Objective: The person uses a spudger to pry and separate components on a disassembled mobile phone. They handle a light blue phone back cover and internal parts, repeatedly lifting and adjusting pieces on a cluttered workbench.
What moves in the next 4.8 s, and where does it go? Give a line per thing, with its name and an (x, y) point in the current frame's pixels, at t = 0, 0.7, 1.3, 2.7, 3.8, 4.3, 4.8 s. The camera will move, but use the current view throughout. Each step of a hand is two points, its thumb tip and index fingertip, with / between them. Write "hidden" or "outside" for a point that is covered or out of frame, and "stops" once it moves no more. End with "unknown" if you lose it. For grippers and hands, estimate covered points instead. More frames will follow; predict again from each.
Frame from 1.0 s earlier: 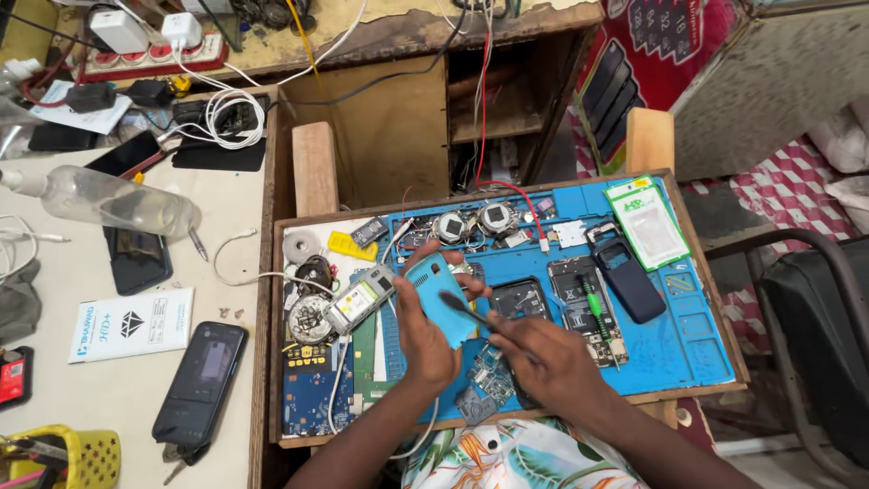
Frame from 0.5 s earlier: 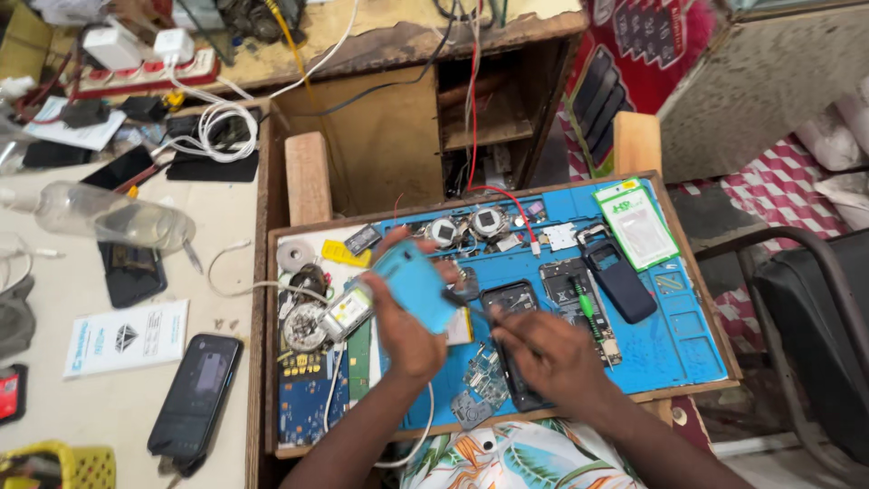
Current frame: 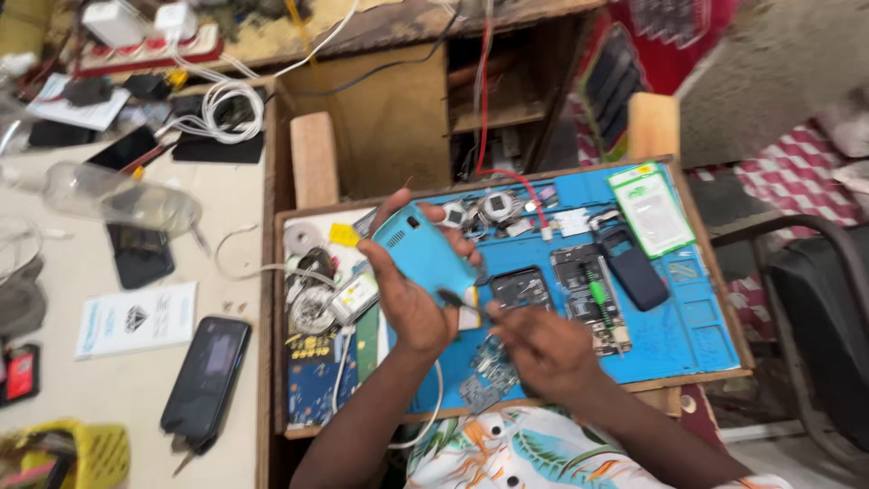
light blue phone back cover: (424, 253) (429, 246) (450, 252) (451, 233) hidden hidden hidden
grey and white toothbrush: (486, 315) (516, 291) (497, 307) (591, 295) (550, 315) (542, 335) (537, 326)
left hand: (367, 244)/(412, 195) (363, 240)/(422, 192) (384, 229)/(457, 199) (430, 163)/(441, 158) unknown
right hand: (503, 324)/(498, 301) (514, 308)/(513, 289) (511, 312)/(510, 297) (578, 304)/(589, 289) (561, 332)/(562, 315) (555, 347)/(555, 332) (552, 340)/(551, 323)

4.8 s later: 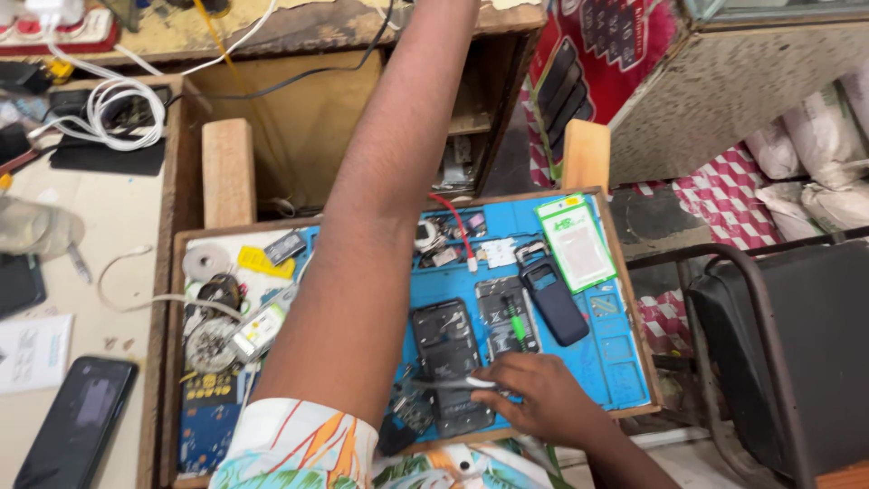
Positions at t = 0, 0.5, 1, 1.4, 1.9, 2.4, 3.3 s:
grey and white toothbrush: (462, 384) (447, 330) (380, 332) (365, 346) (370, 345) (356, 297) (388, 338)
right hand: (476, 400)/(477, 381) (460, 349)/(454, 323) (401, 338)/(395, 325) (376, 356)/(373, 342) (419, 375)/(423, 369) (482, 358)/(491, 345) (423, 365)/(424, 342)

